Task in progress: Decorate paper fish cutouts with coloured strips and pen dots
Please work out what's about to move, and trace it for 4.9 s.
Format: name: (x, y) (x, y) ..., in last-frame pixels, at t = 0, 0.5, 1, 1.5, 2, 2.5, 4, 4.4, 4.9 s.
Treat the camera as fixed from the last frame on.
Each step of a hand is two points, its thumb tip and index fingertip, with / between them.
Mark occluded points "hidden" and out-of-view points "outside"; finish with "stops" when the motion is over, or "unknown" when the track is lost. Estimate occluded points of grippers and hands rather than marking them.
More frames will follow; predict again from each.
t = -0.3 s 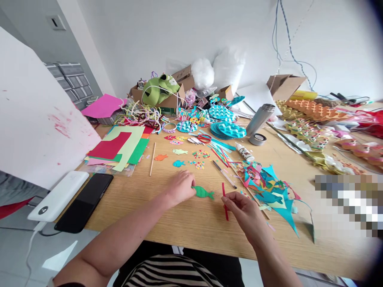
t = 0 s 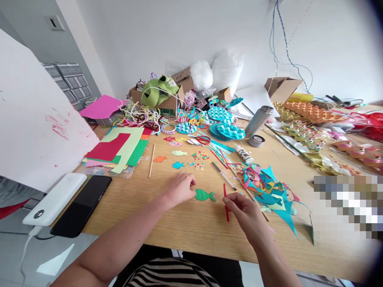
green paper fish: (204, 195) (203, 195) (204, 195) (204, 194) (192, 170) (190, 167) (193, 170) stops
red paper strip: (226, 203) (221, 196) (219, 198) (216, 196) (204, 183) (191, 185) (192, 181) stops
left hand: (193, 191)/(194, 188) (194, 194)/(194, 192) (194, 194)/(195, 192) (194, 193)/(196, 190) (190, 173)/(189, 171) (187, 172)/(187, 169) (191, 175)/(191, 172) (192, 173)/(190, 172) (192, 171)/(190, 171)
right hand: (222, 197)/(225, 204) (215, 190)/(218, 197) (214, 192)/(214, 196) (210, 191)/(213, 196) (198, 174)/(200, 179) (187, 179)/(189, 185) (190, 176)/(192, 185) stops

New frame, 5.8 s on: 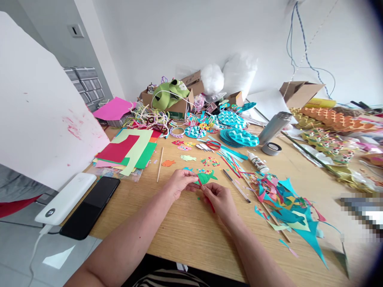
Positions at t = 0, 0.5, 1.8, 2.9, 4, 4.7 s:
left hand: (202, 179)/(199, 178) (203, 179)/(199, 178) (203, 180)/(199, 181) (206, 179)/(203, 182) (207, 187)/(200, 188) (205, 182)/(201, 184)

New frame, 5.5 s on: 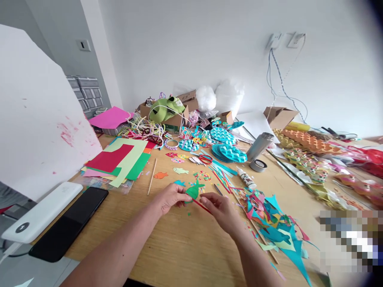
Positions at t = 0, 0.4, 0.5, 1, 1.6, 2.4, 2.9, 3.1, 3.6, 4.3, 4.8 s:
green paper fish: (194, 191) (185, 176) (183, 174) (177, 169) (174, 166) (178, 171) (179, 171) (179, 171) (179, 172) (176, 169) (173, 168)
red paper strip: (202, 206) (198, 184) (195, 181) (188, 175) (186, 170) (191, 176) (191, 176) (191, 176) (192, 177) (193, 190) (193, 190)
red-handled scissors: (204, 159) (204, 159) (204, 159) (207, 150) (185, 202) (186, 202) (186, 202) (186, 202) (186, 202) (187, 207) (186, 238)
left hand: (194, 199)/(191, 199) (189, 183)/(186, 184) (187, 181)/(184, 182) (182, 175)/(180, 176) (179, 174)/(177, 174) (185, 178)/(182, 179) (185, 179)/(182, 179) (185, 179)/(182, 179) (185, 180)/(182, 179) (180, 177)/(180, 174) (177, 175)/(178, 174)
right hand: (202, 196)/(200, 199) (206, 160)/(206, 159) (203, 160)/(204, 156) (212, 155)/(209, 153) (179, 195)/(182, 205) (180, 194)/(181, 204) (180, 194)/(181, 204) (180, 195)/(181, 205) (180, 195)/(182, 205) (180, 200)/(184, 211) (188, 235)/(189, 238)

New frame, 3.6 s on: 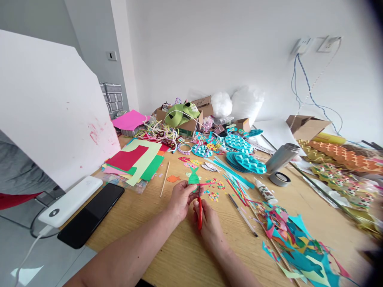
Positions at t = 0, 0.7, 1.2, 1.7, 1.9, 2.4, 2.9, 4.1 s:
green paper fish: (194, 178) (191, 175) (188, 173) (194, 177) (197, 178) (203, 184) (212, 196) (205, 183)
red paper strip: (208, 184) (208, 198) (208, 198) (208, 198) (207, 198) (219, 211) (209, 209) (212, 203)
red-handled scissors: (200, 210) (200, 215) (198, 247) (201, 248) stops
left hand: (199, 186)/(197, 185) (195, 183)/(195, 180) (192, 180)/(192, 179) (198, 184)/(195, 185) (198, 185)/(195, 187) (202, 189)/(197, 190) (210, 201)/(208, 199) (202, 189)/(200, 187)
right hand: (194, 202)/(194, 213) (193, 206)/(197, 219) (200, 245)/(201, 249) (208, 187)/(205, 187) (207, 186)/(205, 188) (220, 194)/(221, 199) (215, 199)/(216, 201) (209, 195)/(209, 200)

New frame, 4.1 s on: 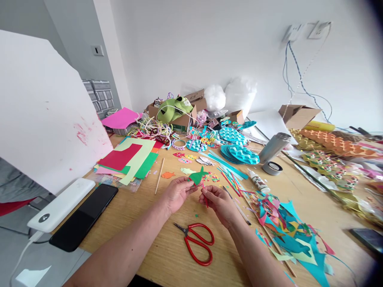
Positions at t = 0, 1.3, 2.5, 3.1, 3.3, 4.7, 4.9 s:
green paper fish: (197, 177) (197, 183) (198, 186) stops
red paper strip: (204, 197) (198, 189) (195, 190) (196, 189) (196, 189) (195, 193) (195, 193)

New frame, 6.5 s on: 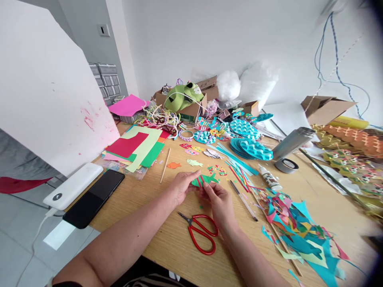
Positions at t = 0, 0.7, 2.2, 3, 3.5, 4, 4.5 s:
green paper fish: (204, 180) (202, 178) (203, 181) (204, 180) (193, 164) (187, 165) (192, 168)
red paper strip: (203, 183) (202, 184) (202, 183) (203, 186) (198, 174) (195, 162) (202, 168)
red-handled scissors: (200, 231) (200, 231) (200, 231) (200, 231) (199, 233) (205, 207) (210, 193)
left hand: (202, 171)/(202, 179) (203, 175)/(200, 178) (205, 175)/(202, 181) (206, 178)/(202, 180) (194, 167)/(190, 168) (193, 168)/(188, 167) (198, 172)/(195, 170)
right hand: (204, 183)/(203, 189) (203, 182)/(202, 190) (202, 183)/(202, 190) (202, 183)/(201, 189) (201, 231)/(204, 226) (203, 207)/(206, 206) (203, 189)/(209, 196)

